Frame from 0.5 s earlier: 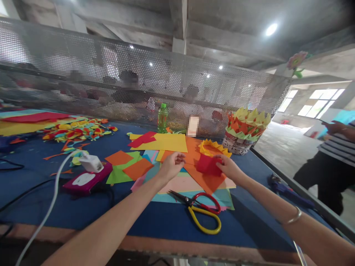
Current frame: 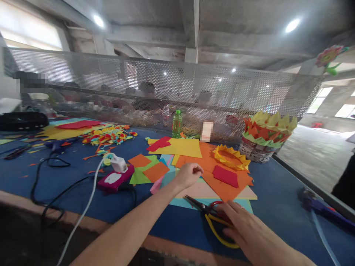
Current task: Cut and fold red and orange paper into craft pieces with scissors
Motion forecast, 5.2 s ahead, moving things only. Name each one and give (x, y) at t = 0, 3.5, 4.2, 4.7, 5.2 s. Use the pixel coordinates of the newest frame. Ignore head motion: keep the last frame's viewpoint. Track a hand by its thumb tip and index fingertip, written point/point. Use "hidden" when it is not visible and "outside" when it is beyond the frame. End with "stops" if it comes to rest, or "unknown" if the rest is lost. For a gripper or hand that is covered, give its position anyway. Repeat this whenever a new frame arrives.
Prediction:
scissors with red and yellow handles: (211, 214) hidden hidden (235, 199) (236, 199)
large orange paper sheet: (212, 154) (217, 153) (220, 155) (220, 154) (229, 154)
yellow folded paper ring: (231, 157) (231, 157) (231, 157) (231, 157) (236, 152)
left hand: (199, 173)/(204, 175) (208, 160)/(207, 157) (212, 160)/(210, 157) (212, 160)/(211, 157) (217, 149)/(215, 150)

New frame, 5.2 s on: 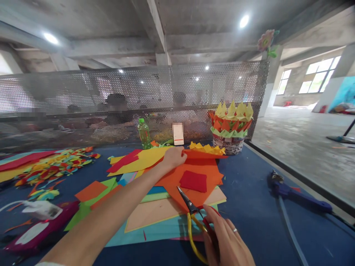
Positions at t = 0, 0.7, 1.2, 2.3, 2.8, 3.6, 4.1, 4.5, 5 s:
scissors with red and yellow handles: (195, 214) (193, 221) (231, 235) (186, 263) stops
large orange paper sheet: (197, 156) (193, 144) (155, 174) outside (155, 261) (147, 259) (141, 251) (156, 250) (159, 249)
stack of small red papers: (194, 181) (194, 181) (194, 181) (195, 180) (183, 167) (183, 170) (184, 170) (182, 168) (180, 169)
yellow folded paper ring: (207, 150) (205, 156) (203, 166) (189, 162) stops
left hand: (183, 154)/(183, 155) (172, 127)/(174, 129) (112, 205)/(126, 189) outside outside outside outside outside outside
right hand: (210, 229)/(204, 208) (211, 232)/(205, 210) (246, 239)/(241, 218) (195, 180)/(196, 172) (182, 169)/(183, 169) (184, 171)/(188, 166) (185, 168)/(188, 164) (185, 163)/(190, 162) (183, 165)/(186, 161)

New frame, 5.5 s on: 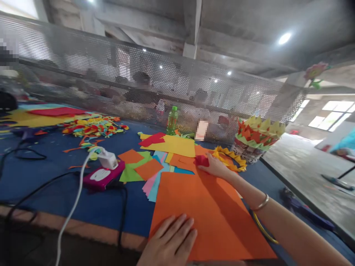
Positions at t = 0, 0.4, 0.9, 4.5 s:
left hand: (180, 245)/(193, 233) (179, 243)/(192, 232) (180, 246)/(193, 232) (138, 229)/(161, 215)
right hand: (196, 166)/(203, 154) (199, 165)/(204, 155) (200, 166)/(204, 159) (252, 243)/(239, 230)

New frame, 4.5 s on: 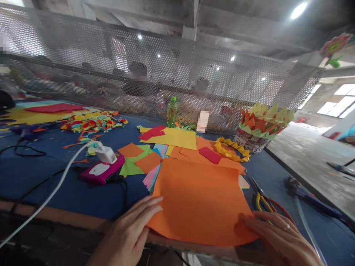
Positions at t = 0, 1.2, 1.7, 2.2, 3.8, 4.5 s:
stack of small red papers: (210, 154) (204, 154) (206, 152) hidden (200, 157) (200, 157)
single red paper rectangle: hidden hidden hidden (202, 162) (169, 230) (168, 230)
right hand: (259, 235)/(245, 222) (208, 158)/(211, 158) (213, 155)/(213, 159) (209, 163)/(211, 173) (178, 245)/(173, 223) (174, 255)/(172, 225)

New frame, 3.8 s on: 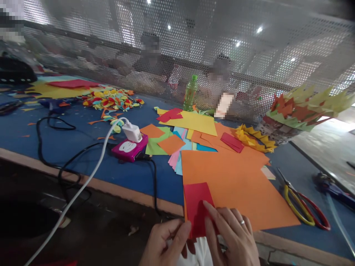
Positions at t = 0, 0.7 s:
right hand: (208, 222)/(203, 203) (206, 230)/(203, 204)

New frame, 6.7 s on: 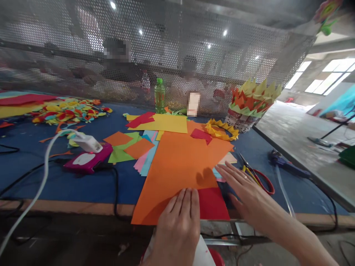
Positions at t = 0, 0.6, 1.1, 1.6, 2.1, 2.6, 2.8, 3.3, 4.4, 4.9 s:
large orange paper sheet: (180, 177) (183, 178) (185, 175) (184, 170) (186, 165) stops
single red paper rectangle: (211, 204) (215, 209) (209, 207) (209, 201) (202, 172) (213, 172) (218, 173) (216, 174) (216, 177) (217, 177)
left hand: (189, 211)/(196, 192) (193, 218)/(200, 198) (148, 208)/(172, 193) (140, 194)/(159, 192) (156, 181)/(149, 184) (156, 178)/(151, 181) (157, 179)/(151, 183) (155, 178)/(153, 178) (152, 179)/(152, 169) (158, 199)/(181, 178)
right hand: (234, 190)/(216, 169) (232, 210)/(216, 204) (229, 206)/(216, 203) (226, 202)/(218, 201) (217, 188)/(227, 199) (211, 182)/(223, 193) (212, 184)/(222, 193) (212, 182)/(214, 181) (211, 180)/(216, 167) (211, 180)/(216, 168)

